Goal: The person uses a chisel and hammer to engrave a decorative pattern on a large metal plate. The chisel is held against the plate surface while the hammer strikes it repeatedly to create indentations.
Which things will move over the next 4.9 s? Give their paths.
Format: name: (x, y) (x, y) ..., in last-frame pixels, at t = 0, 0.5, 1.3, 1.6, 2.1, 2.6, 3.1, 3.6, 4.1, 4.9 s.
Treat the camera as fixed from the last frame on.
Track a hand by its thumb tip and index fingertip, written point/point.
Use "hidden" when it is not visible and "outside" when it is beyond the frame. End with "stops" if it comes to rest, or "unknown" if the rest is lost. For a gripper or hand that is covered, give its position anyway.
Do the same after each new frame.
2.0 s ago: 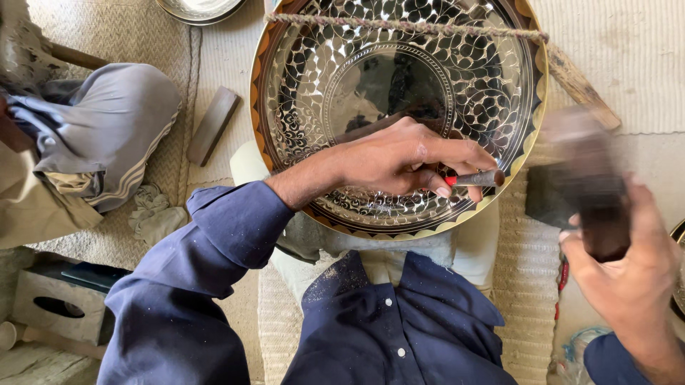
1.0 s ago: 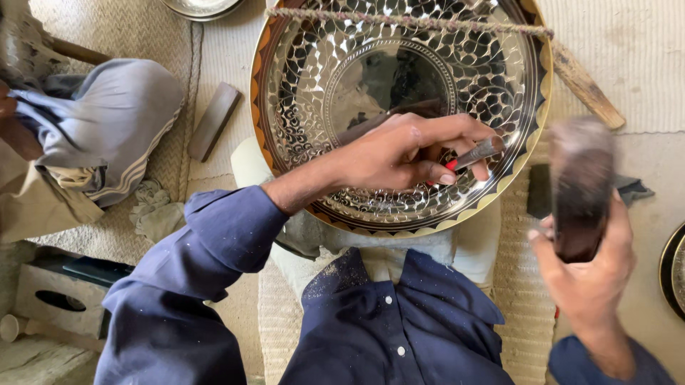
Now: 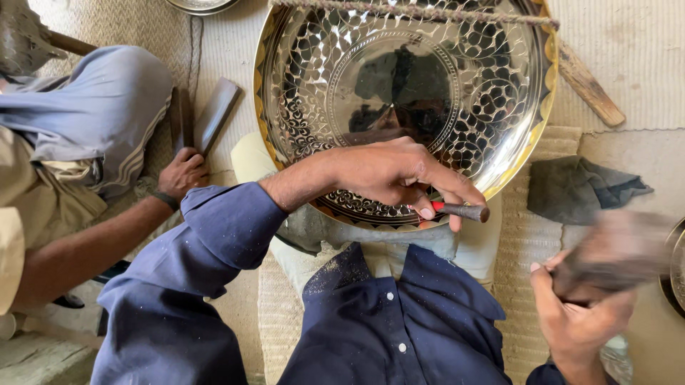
metal chisel with red band: (456, 210) (457, 194) (458, 194) (459, 195) (455, 196) (456, 197) (458, 190) (458, 189) (458, 176) (458, 172)
dark wooden mallet stick: (606, 257) (533, 221) (546, 211) (604, 203) (537, 213) (608, 213) (550, 202) (559, 196) (628, 186) (607, 152)
left hand: (432, 219)/(488, 200) (437, 209)/(491, 189) (437, 205)/(488, 183) (437, 206)/(489, 183) (431, 201)/(488, 187) (432, 204)/(489, 189) (442, 207)/(482, 170) (442, 206)/(483, 169) (448, 198)/(479, 153) (443, 193)/(474, 153)
right hand: (541, 258)/(597, 246) (548, 255)/(611, 239) (562, 242)/(620, 197) (565, 240)/(615, 192) (561, 242)/(605, 205) (558, 240)/(601, 207) (495, 236)/(546, 212) (538, 233)/(576, 207) (560, 221)/(587, 204) (565, 219)/(598, 151)

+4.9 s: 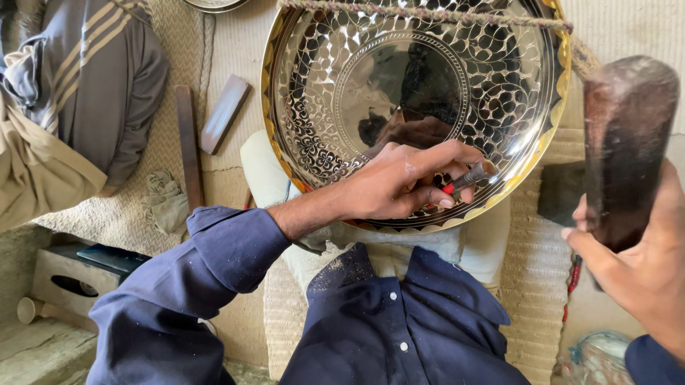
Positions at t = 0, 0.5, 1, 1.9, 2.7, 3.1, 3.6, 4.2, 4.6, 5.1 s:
metal chisel with red band: (463, 181) (459, 183) (461, 183) (468, 168) (468, 232) (466, 233) (470, 222) stops
dark wooden mallet stick: (623, 160) (548, 181) (626, 163) (599, 253) (650, 352) (551, 258) (582, 245) (568, 236) (568, 233) (625, 225)
left hand: (448, 201)/(481, 162) (442, 200)/(470, 163) (446, 204)/(478, 160) (455, 199)/(490, 150) (443, 245)/(501, 227) (446, 246)/(505, 226) (451, 240)/(503, 212) stops
right hand: (577, 228)/(614, 159) (580, 225)/(605, 174) (577, 225)/(602, 166) (515, 243)/(608, 218) (595, 307)/(645, 310) (563, 294)/(618, 273) (579, 284)/(638, 269) (593, 279)/(622, 248) (599, 276)/(621, 244) (595, 270)/(651, 217)

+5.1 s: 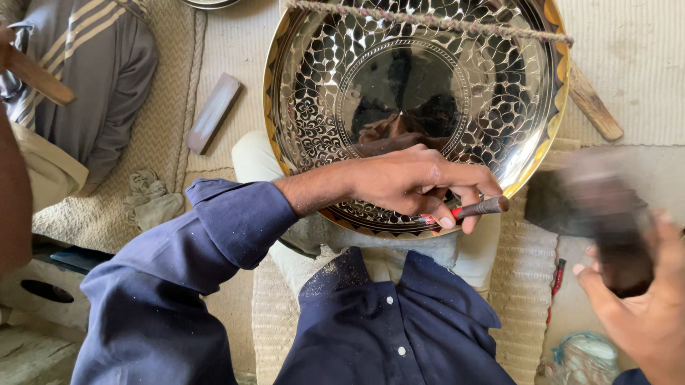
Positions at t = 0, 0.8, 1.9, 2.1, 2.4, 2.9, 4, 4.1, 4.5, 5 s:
metal chisel with red band: (472, 210) (470, 209) (475, 201) (475, 203) (481, 190) (480, 190) (478, 193) (479, 192) (478, 191) (459, 142)
dark wooden mallet stick: (610, 222) (587, 223) (641, 286) (593, 220) (611, 205) (564, 201) (565, 187) (638, 159) (633, 161) (608, 179)
left hand: (453, 226)/(505, 201) (451, 223)/(501, 201) (456, 215)/(510, 188) (451, 212)/(506, 189) (462, 208)/(503, 174) (459, 212)/(498, 173) (452, 202)/(502, 168) (453, 202)/(503, 171) (458, 210)/(500, 177) (454, 170)/(480, 130)
right hand: (582, 265)/(635, 214) (584, 258)/(631, 218) (590, 258)/(606, 265) (572, 266)/(593, 251) (582, 265)/(615, 234) (569, 241)/(610, 189) (580, 234)/(621, 175) (579, 233)/(624, 170) (579, 235)/(611, 185) (541, 228)/(601, 187)

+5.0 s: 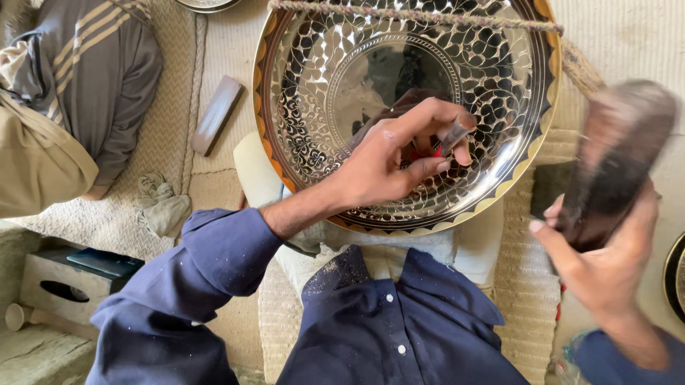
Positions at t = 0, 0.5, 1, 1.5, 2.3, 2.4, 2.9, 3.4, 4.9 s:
metal chisel with red band: (449, 140) (463, 180) (465, 176) (466, 169) (466, 166) (465, 166) (466, 165) (465, 170) (466, 164)
dark wooden mallet stick: (610, 171) (622, 164) (551, 166) (593, 137) (621, 109) (547, 150) (624, 105) (549, 150) (650, 212)
left hand: (446, 168)/(469, 127) (452, 206)/(483, 154) (458, 200)/(484, 155) (456, 195)/(478, 145) (453, 191)/(480, 143) (452, 190)/(479, 139) (451, 191)/(475, 143) (449, 192)/(473, 151) (456, 187)/(481, 140)
right hand: (541, 224)/(602, 180) (545, 218)/(594, 193) (588, 229)/(613, 188) (588, 205)/(623, 136) (591, 197)/(620, 124) (589, 198)/(618, 122) (589, 198)/(624, 117) (586, 195)/(613, 119) (626, 187)/(644, 175)

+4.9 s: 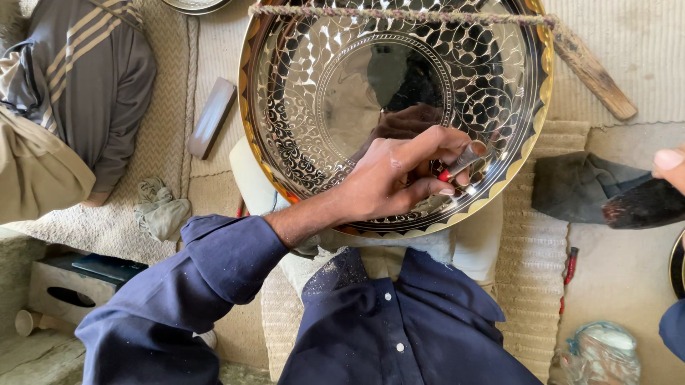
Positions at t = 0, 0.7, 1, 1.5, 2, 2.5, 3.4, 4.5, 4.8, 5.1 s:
metal chisel with red band: (458, 165) (453, 159) (450, 160) (451, 158) (452, 156) (454, 160) (450, 153) stops
dark wooden mallet stick: (653, 203) (597, 101) (528, 140) (563, 121) (580, 105) (568, 120) (531, 127) (559, 104) (558, 114) (578, 99)
left hand: (449, 189)/(472, 140) (449, 184)/(467, 140) (450, 185)/(464, 137) (448, 181)/(458, 134) (449, 182)/(459, 135) (442, 178)/(462, 138) (444, 179)/(455, 128) (447, 172)/(451, 123) stops
right hand: (627, 178)/(646, 165) (582, 180)/(596, 124) (577, 179)/(581, 97) (588, 180)/(582, 130) (588, 180)/(599, 92) (586, 174)/(588, 90) (595, 173)/(611, 156) (586, 169)/(588, 139) (592, 169)/(586, 133) (595, 171)/(601, 88)

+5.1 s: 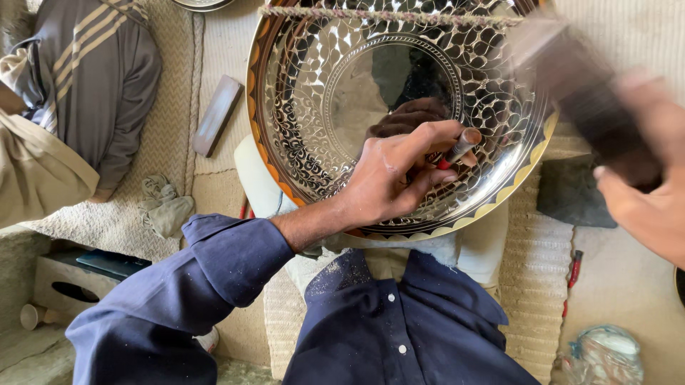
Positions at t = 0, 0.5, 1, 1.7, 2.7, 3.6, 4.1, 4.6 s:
metal chisel with red band: (456, 152) (456, 155) (398, 111) (409, 129) (423, 144) (430, 144) stops
dark wooden mallet stick: (589, 102) (574, 121) (609, 121) (600, 187) (560, 143) (547, 105) (521, 128) (594, 107)
left hand: (450, 174)/(458, 129) (449, 175)/(462, 128) (409, 134)/(409, 101) (418, 157)/(411, 110) (423, 168)/(426, 122) (423, 166)/(431, 125) stops
right hand: (605, 175)/(613, 91) (601, 172)/(598, 112) (576, 191)/(624, 123) (517, 232)/(561, 213) (560, 196)/(608, 137) (576, 176)/(566, 106) (579, 177)/(571, 102) (590, 171)/(576, 110)

